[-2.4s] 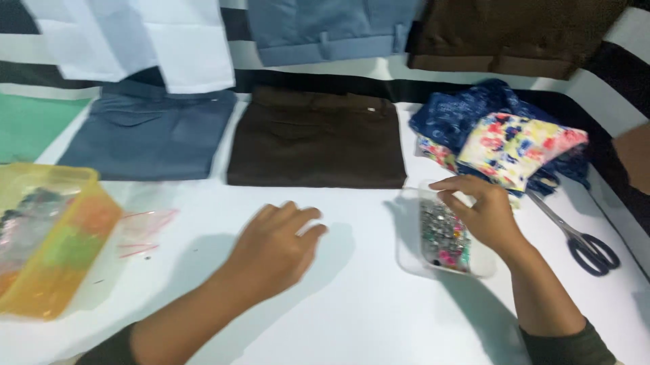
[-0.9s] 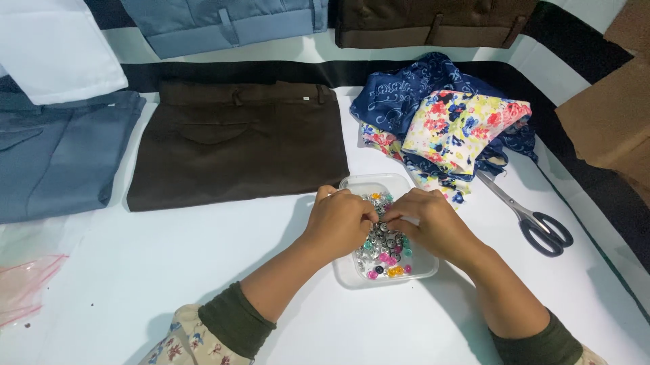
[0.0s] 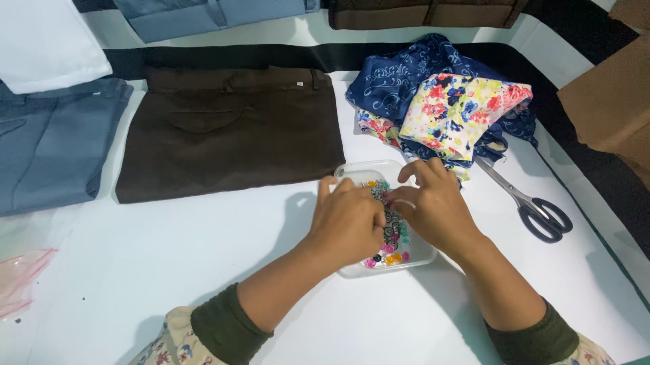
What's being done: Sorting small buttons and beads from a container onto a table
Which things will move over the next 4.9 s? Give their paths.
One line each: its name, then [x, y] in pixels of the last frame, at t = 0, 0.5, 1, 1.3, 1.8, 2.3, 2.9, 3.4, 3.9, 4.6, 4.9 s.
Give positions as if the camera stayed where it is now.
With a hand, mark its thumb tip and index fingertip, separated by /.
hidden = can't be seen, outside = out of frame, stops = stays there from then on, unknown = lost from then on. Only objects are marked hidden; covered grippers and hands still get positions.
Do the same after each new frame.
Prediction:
pink button: hidden hidden hidden hidden [287, 227] [254, 243] stops
pink button: hidden hidden hidden hidden hidden hidden hidden hidden hidden [383, 179] [351, 184]
left hand: [376, 227]/[378, 229] [373, 238]/[377, 236] [389, 251]/[387, 246] [389, 245]/[386, 241] [289, 228]/[290, 227] [252, 247]/[262, 232] [346, 233]/[352, 224] [384, 239]/[385, 233] [392, 244]/[388, 238] [381, 219]/[383, 215] [299, 211]/[297, 210]
right hand: [398, 204]/[393, 196] [399, 210]/[396, 204] [398, 211]/[395, 205] [399, 198]/[399, 190] [329, 253]/[332, 251] [281, 248]/[271, 245] [386, 196]/[386, 189] [387, 198]/[387, 192] [388, 199]/[387, 194] [385, 179]/[391, 175] [352, 183]/[356, 179]

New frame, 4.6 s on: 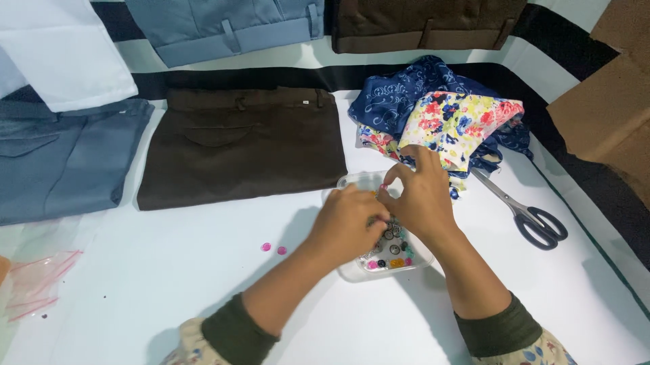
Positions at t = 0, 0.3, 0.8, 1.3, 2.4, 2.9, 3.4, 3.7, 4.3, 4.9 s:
pink button: hidden [305, 213] [263, 266] hidden [265, 272] stops
pink button: [383, 188] [353, 190] [284, 267] hidden [283, 268] stops
pink button: hidden hidden hidden hidden hidden [311, 205] [258, 278] [268, 274] [266, 265] [266, 265]
pink button: hidden hidden hidden hidden hidden [366, 189] [282, 278] [283, 279] hidden hidden
left hand: [381, 225]/[383, 221] [304, 216]/[302, 214] [258, 265]/[259, 268] [288, 277]/[278, 276] [371, 252]/[368, 258] [308, 210]/[308, 206] [253, 282]/[259, 281] [263, 278]/[269, 272] [350, 277]/[355, 269] [364, 251]/[366, 245]
right hand: [385, 188]/[391, 184] [353, 190]/[356, 186] [282, 271]/[283, 262] [349, 223]/[346, 220] [384, 236]/[377, 231] [370, 190]/[369, 187] [289, 276]/[285, 276] [285, 279]/[286, 278] [421, 249]/[416, 258] [411, 252]/[409, 239]

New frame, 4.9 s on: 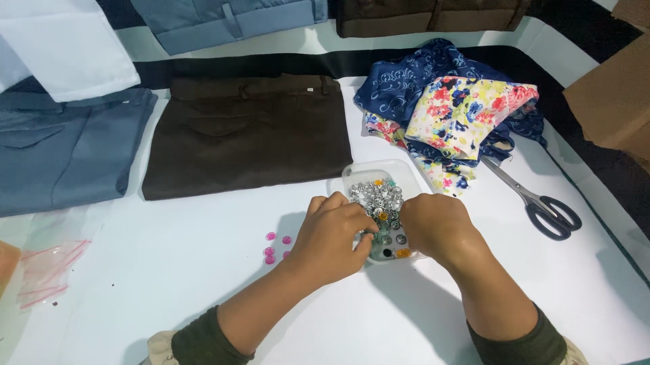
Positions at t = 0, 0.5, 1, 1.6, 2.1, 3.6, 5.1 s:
small clear zip bag: hidden hidden hidden hidden [20, 278] [10, 289] [204, 227]
pink button: hidden hidden [399, 217] [274, 276] hidden [281, 273] [281, 273]
left hand: [369, 239]/[371, 233] [371, 238]/[368, 235] [355, 230]/[357, 225] [261, 280]/[268, 268] [220, 273]/[224, 264] [10, 304]/outside [206, 223]/[199, 224]
right hand: [417, 241]/[415, 228] [423, 232]/[420, 230] [400, 225]/[403, 218] [271, 277]/[274, 277] [238, 301]/[260, 287] [56, 307]/[65, 286] [233, 212]/[225, 208]

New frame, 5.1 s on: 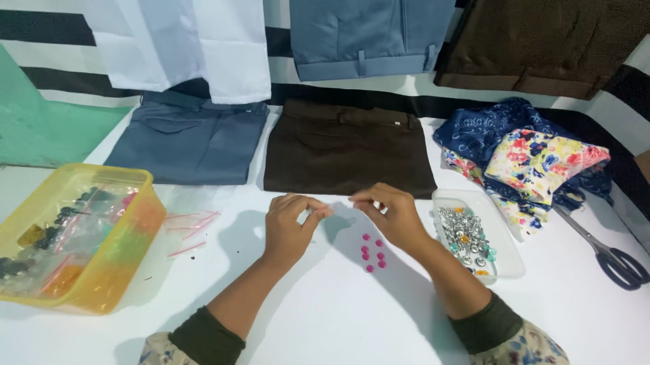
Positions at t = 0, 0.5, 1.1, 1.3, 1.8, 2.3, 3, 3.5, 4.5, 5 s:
small clear zip bag: [338, 211] [328, 225] [329, 233] [330, 234] [332, 235] [333, 241] [325, 228] [330, 228] [333, 231] [335, 230]
pink button: [366, 237] [352, 231] [335, 223] [336, 221] hidden hidden hidden hidden hidden hidden
pink button: [379, 242] [379, 242] [379, 242] [379, 242] [379, 242] [379, 242] [379, 242] [367, 227] hidden hidden
pink button: [365, 249] [365, 249] [365, 249] [365, 249] [365, 249] [365, 249] [365, 249] [365, 249] [361, 251] [352, 208]
left hand: [331, 210]/[326, 210] [339, 225]/[319, 223] [335, 224]/[324, 227] [336, 227]/[327, 228] [340, 240]/[336, 215] [346, 240]/[342, 202] [339, 234]/[323, 187] [344, 236]/[327, 192] [346, 239]/[332, 193] [349, 241]/[333, 191]
right hand: [356, 204]/[352, 200] [358, 226]/[356, 218] [341, 224]/[334, 218] [340, 224]/[334, 218] [338, 236]/[333, 232] [346, 226]/[340, 228] [369, 232]/[364, 223] [373, 236]/[370, 232] [366, 252]/[364, 251] [351, 212]/[351, 203]

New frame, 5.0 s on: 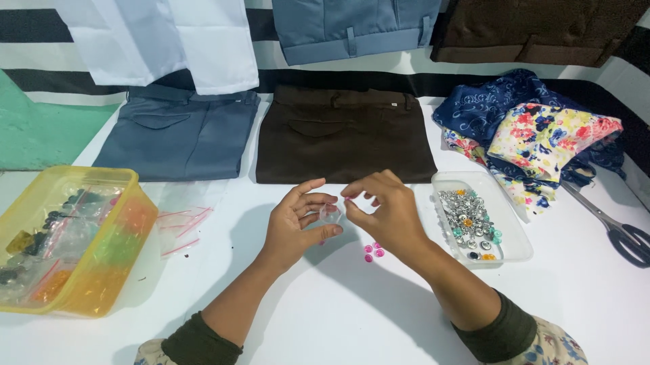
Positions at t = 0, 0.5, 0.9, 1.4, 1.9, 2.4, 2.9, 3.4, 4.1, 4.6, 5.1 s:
pink button: [369, 248] [369, 248] [363, 249] [343, 196] hidden hidden hidden hidden hidden hidden hidden
pink button: [378, 244] [378, 244] [378, 244] [378, 244] [378, 244] [378, 244] [378, 244] [378, 244] [352, 200] hidden hidden
pink button: [369, 258] [369, 258] [369, 258] [369, 258] [369, 258] [359, 246] [333, 208] hidden hidden hidden hidden
right hand: [345, 204]/[344, 195] [372, 238]/[362, 241] [370, 251]/[362, 251] [343, 203]/[340, 192] [370, 248]/[366, 248] [360, 246]/[362, 246] [338, 213]/[339, 205] [374, 230]/[377, 231] [352, 204]/[352, 196] [354, 211]/[351, 204] [387, 259]/[380, 251]

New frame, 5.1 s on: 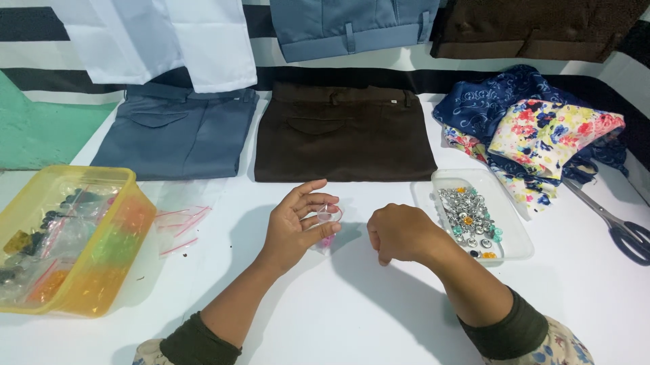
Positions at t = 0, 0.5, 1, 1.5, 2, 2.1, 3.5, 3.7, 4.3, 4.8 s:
small clear zip bag: [328, 226] [329, 224] [329, 227] [327, 220] [282, 233] [230, 232] [97, 216] [111, 210] hidden hidden
pink button: [380, 253] [357, 204] hidden hidden hidden hidden hidden hidden hidden hidden
left hand: [341, 228]/[325, 183] [341, 231]/[323, 181] [342, 232]/[327, 183] [343, 228]/[331, 185] [306, 236]/[300, 224] [230, 223]/[232, 218] [77, 222]/[70, 211] [89, 213]/[91, 199] [270, 203]/[272, 189] [464, 222]/[468, 213]
right hand: [386, 257]/[379, 248] [360, 212]/[359, 201] [347, 218]/[328, 210] [337, 222]/[335, 217] [273, 209]/[273, 195] [238, 217]/[241, 177] [101, 197]/[97, 205] [130, 191]/[117, 199] [415, 193]/[402, 189] [489, 215]/[475, 204]

